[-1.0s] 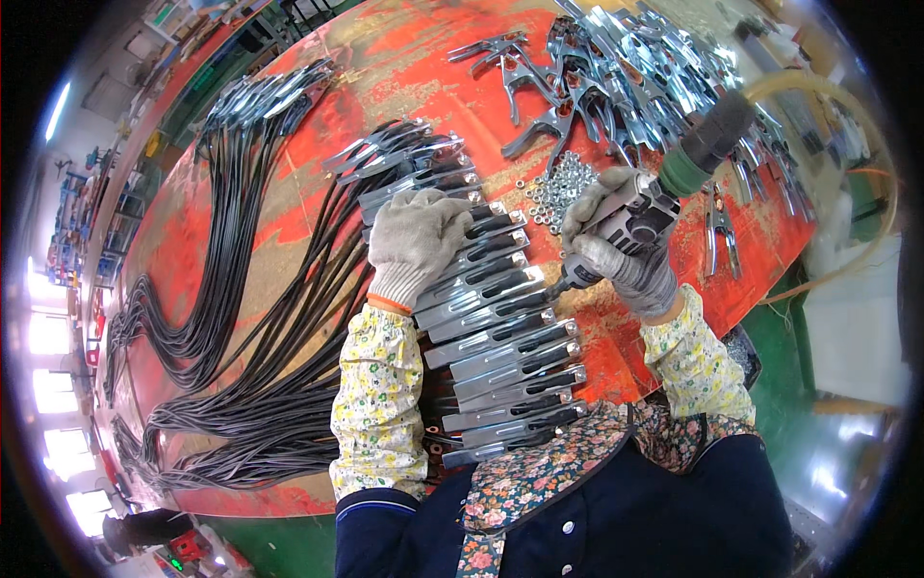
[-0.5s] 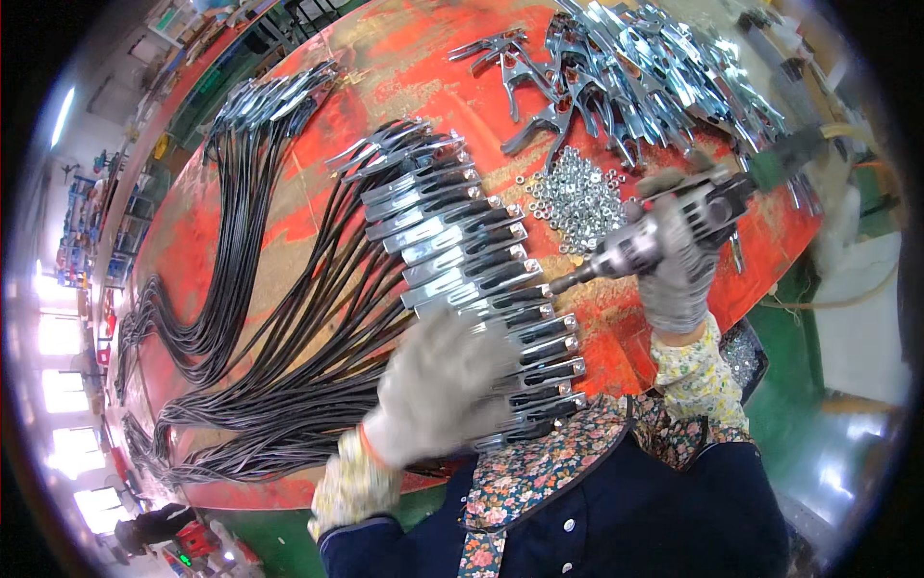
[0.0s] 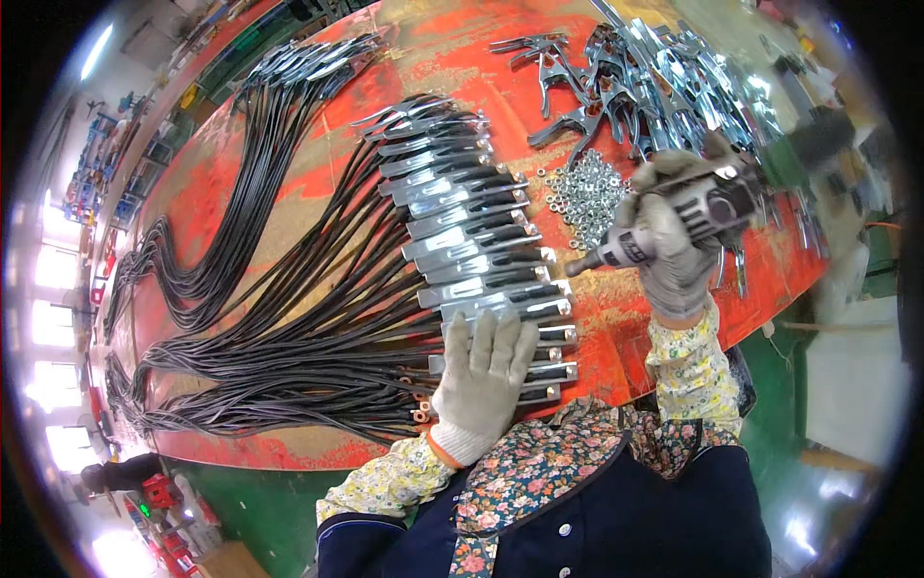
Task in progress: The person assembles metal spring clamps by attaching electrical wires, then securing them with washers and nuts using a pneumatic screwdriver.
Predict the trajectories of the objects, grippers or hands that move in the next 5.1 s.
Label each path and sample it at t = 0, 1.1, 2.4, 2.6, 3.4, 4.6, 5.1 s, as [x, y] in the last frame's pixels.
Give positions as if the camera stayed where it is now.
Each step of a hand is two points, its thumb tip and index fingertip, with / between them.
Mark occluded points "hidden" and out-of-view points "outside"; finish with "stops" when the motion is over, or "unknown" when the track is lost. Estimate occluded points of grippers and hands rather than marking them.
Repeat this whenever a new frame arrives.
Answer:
pneumatic screwdriver: [707, 205] [664, 174] [684, 232] [682, 244] [675, 266] [682, 281] [668, 247]
left hand: [515, 362]/[521, 326] [515, 340]/[523, 300] [528, 356]/[522, 291] [535, 358]/[524, 288] [539, 364]/[526, 286] [537, 349]/[517, 273] [539, 344]/[520, 264]
right hand: [654, 199]/[705, 131] [593, 189]/[636, 119] [617, 235]/[669, 167] [615, 248]/[665, 181] [608, 266]/[651, 208] [615, 282]/[669, 219] [624, 268]/[648, 196]

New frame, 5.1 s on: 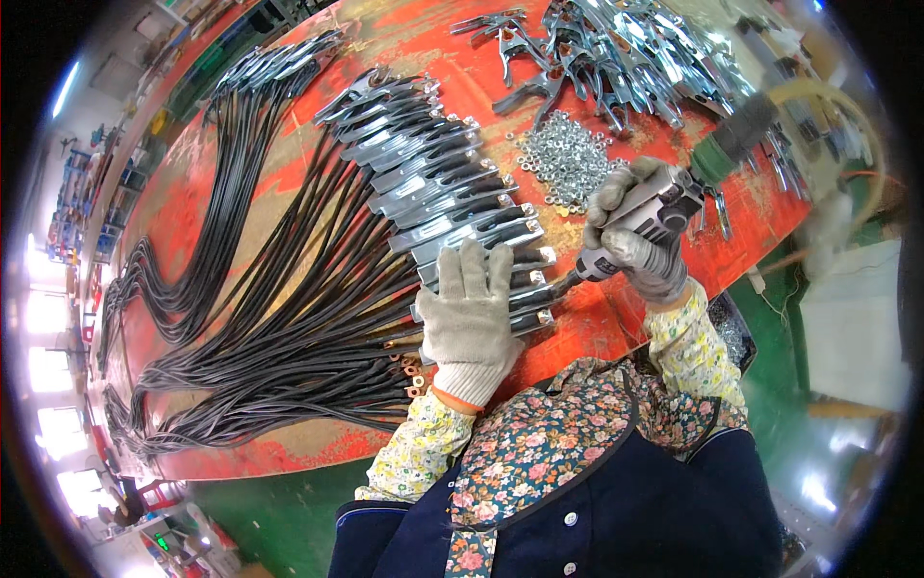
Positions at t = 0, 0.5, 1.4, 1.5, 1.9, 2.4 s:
pneumatic screwdriver: [661, 210] [675, 243] [654, 235] [685, 257] [714, 290] [751, 373]
row of metal spring clamps with black wires: [430, 202] [430, 202] [422, 190] [423, 183] [402, 141] [340, 78]
left hand: [533, 332]/[503, 249] [515, 326]/[501, 250] [512, 323]/[489, 249] [508, 323]/[494, 251] [501, 284]/[472, 196] [411, 162]/[382, 94]
right hand: [616, 237]/[632, 158] [606, 286]/[646, 190] [589, 277]/[602, 202] [626, 277]/[667, 213] [718, 277]/[752, 249] [775, 351]/[783, 342]

